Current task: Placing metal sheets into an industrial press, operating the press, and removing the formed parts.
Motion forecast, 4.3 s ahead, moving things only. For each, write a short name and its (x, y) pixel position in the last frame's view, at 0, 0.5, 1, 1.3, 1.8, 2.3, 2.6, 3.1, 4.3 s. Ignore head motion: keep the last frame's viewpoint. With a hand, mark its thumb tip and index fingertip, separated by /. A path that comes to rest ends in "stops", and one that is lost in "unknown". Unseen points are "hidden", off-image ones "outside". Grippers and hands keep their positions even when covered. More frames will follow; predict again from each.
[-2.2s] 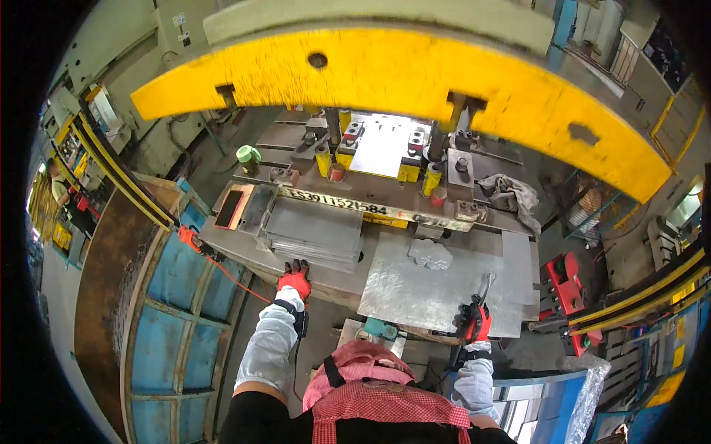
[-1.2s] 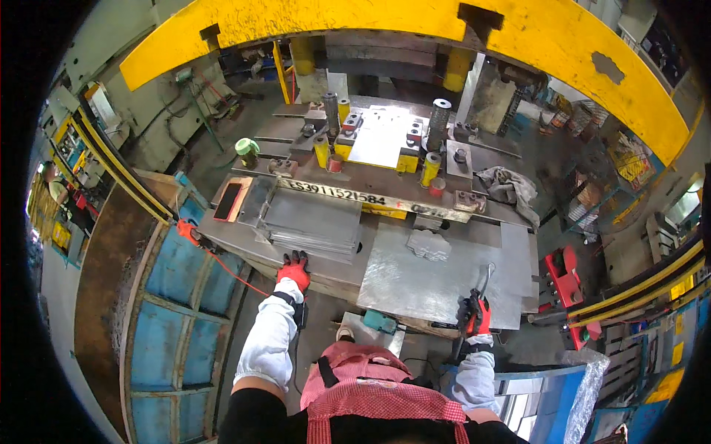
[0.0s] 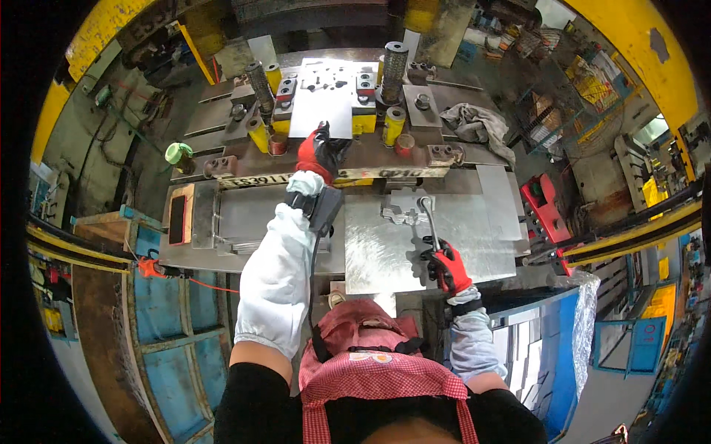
metal pickup tool with round head: (433, 231) (442, 221) (448, 223) (446, 246) (437, 259) (443, 260) (439, 248) (429, 252) (434, 226)
rectangular metal sheet: (322, 102) (292, 182) (299, 215) (292, 233) (305, 252) (302, 258) (303, 259) (289, 277) (294, 281)
flat stamped metal part: (407, 205) (424, 241) (424, 241) (424, 241) (426, 234) (425, 233) (418, 220) (408, 206) hidden
flat stamped metal part: hidden hidden (388, 252) (388, 252) (388, 252) (388, 252) (388, 252) (388, 252) (406, 207)
left hand: (318, 122)/(332, 121) (232, 176)/(221, 157) (249, 206)/(243, 192) (251, 227)/(249, 209) (255, 244)/(252, 225) (255, 248)/(250, 233) (255, 250)/(251, 236) (242, 270)/(237, 259) (250, 274)/(243, 262)
right hand: (434, 254)/(429, 242) (441, 243)/(439, 229) (445, 246)/(443, 233) (448, 273)/(446, 257) (441, 284)/(441, 267) (445, 292)/(441, 274) (444, 276)/(437, 259) (436, 276)/(433, 258) (439, 246)/(430, 238)

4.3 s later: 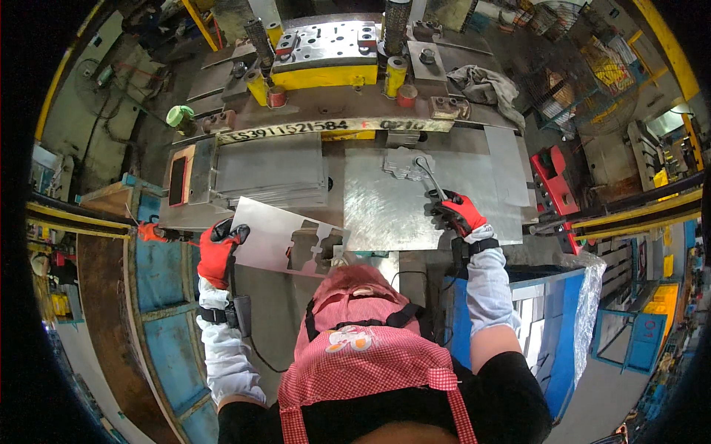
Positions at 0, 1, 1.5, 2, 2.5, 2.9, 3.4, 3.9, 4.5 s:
metal pickup tool with round head: (435, 183) (364, 220) (370, 185) (363, 62) (432, 135) (479, 201) stops
rectangular metal sheet: (288, 240) (313, 220) (314, 184) (323, 59) stops
left hand: (241, 232)/(234, 220) (293, 164)/(297, 160) (271, 107)/(293, 108) (315, 108)/(341, 102) (313, 114)/(334, 107) (311, 104)/(330, 101) stops
right hand: (441, 204)/(432, 196) (391, 252)/(380, 213) (383, 229)/(374, 194) (371, 84)/(364, 80) (424, 161)/(427, 141) (471, 216)/(471, 209) stops

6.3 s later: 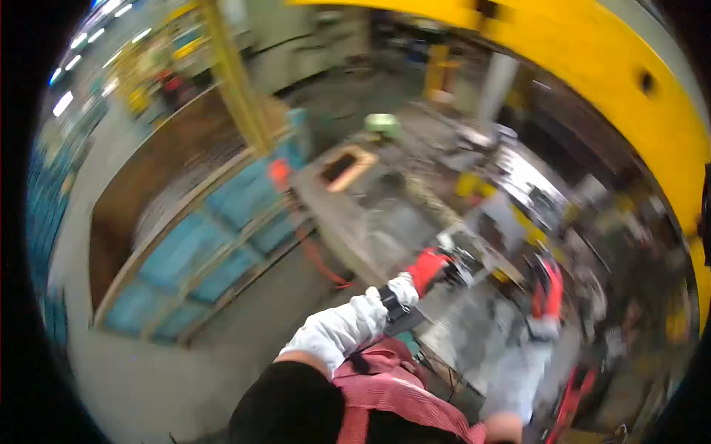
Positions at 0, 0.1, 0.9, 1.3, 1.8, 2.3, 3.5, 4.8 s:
metal pickup tool with round head: (535, 258) (546, 274) (524, 348) (520, 340) (490, 262) (472, 319) (524, 274) (529, 364)
rectangular metal sheet: (489, 231) (472, 237) (189, 181) hidden hidden hidden hidden hidden
rectangular metal sheet: (398, 225) (398, 225) (398, 225) (398, 225) (398, 225) (427, 241) (517, 207) (502, 194)
flat stamped metal part: hidden hidden (526, 314) (512, 309) stops
left hand: (444, 267)/(450, 262) (423, 265)/(427, 259) (257, 209)/(259, 214) (315, 259)/(314, 256) (400, 275)/(413, 277) (408, 261)/(415, 251) (498, 221)/(505, 231) (482, 209)/(490, 210)
right hand: (540, 284)/(535, 275) (534, 312)/(529, 303) (510, 368)/(517, 355) (508, 356)/(514, 344) (491, 287)/(489, 281) (472, 353)/(476, 329) (513, 301)/(510, 298) (514, 368)/(514, 368)

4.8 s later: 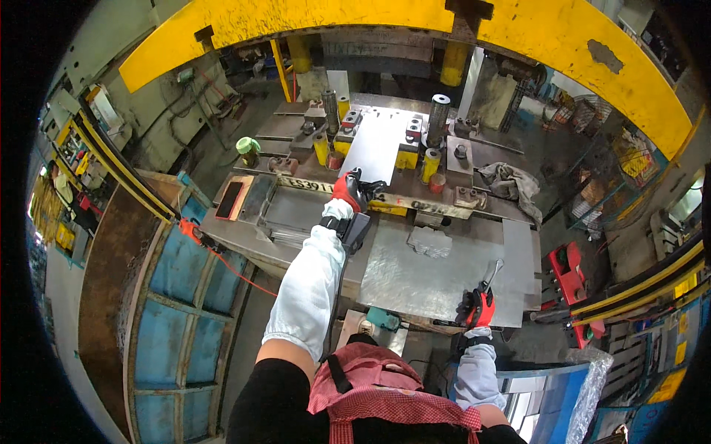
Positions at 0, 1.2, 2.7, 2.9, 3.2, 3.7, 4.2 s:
metal pickup tool with round head: (491, 281) (491, 281) (412, 132) (450, 203) (446, 263) (479, 278) (486, 281)
rectangular metal sheet: (374, 150) hidden (388, 148) (383, 155) (383, 152) (395, 141) (391, 136)
flat stamped metal part: hidden hidden (394, 117) (432, 163) (432, 242) (438, 241) (438, 241)
left hand: (355, 170)/(365, 167) (368, 173)/(379, 172) (371, 173)/(383, 174) (365, 178)/(379, 180) (364, 178)/(378, 179) (379, 156)/(397, 164) (376, 149)/(390, 156)
right hand: (478, 291)/(478, 291) (480, 294)/(482, 293) (416, 152)/(412, 152) (441, 227)/(443, 214) (445, 285)/(444, 276) (462, 294)/(465, 287) (474, 291)/(472, 288)

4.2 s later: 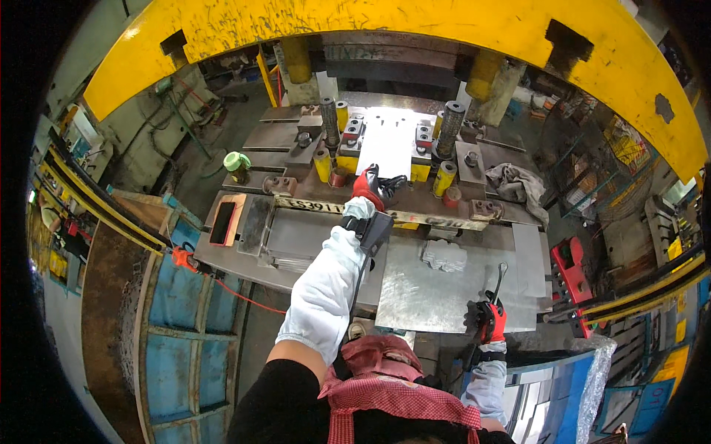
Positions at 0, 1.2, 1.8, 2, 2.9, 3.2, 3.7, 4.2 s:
metal pickup tool with round head: (497, 289) (496, 284) (495, 286) (494, 286) (495, 287) (493, 285) (499, 288) (467, 245)
left hand: (371, 161)/(386, 166) (323, 289)/(317, 271) (324, 291)/(317, 271) (327, 290)/(319, 271) (328, 296)/(319, 275) (326, 295)/(317, 273) (328, 293)/(321, 272) (327, 302)/(319, 281)
right hand: (486, 301)/(483, 297) (489, 293)/(483, 294) (485, 297)/(485, 295) (485, 297)/(485, 293) (485, 298)/(485, 291) (484, 297)/(484, 290) (490, 299)/(487, 299) (460, 283)/(462, 259)

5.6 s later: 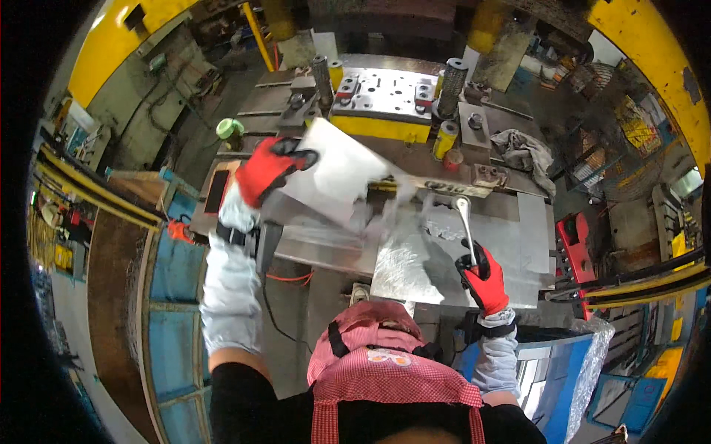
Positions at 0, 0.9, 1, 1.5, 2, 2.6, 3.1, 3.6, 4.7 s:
metal pickup tool with round head: (469, 236) (416, 136) (414, 124) (444, 161) (501, 259) stops
rectangular metal sheet: (347, 181) (384, 143) (384, 129) (375, 116) (377, 113) (372, 113) (376, 115) hidden (382, 116)
left hand: (309, 159)/(305, 151) (357, 189)/(385, 186) (363, 170)/(385, 164) (356, 155)/(373, 151) (354, 148)/(370, 145) (351, 146)/(366, 142) (348, 144)/(368, 141) (359, 142)/(375, 144) (356, 146)/(373, 147)
right hand: (463, 272)/(469, 246) (419, 161)/(416, 156) (414, 144)/(411, 144) (435, 193)/(439, 171) (489, 271)/(488, 268) (488, 272)/(487, 263) (490, 270)/(488, 269) stops

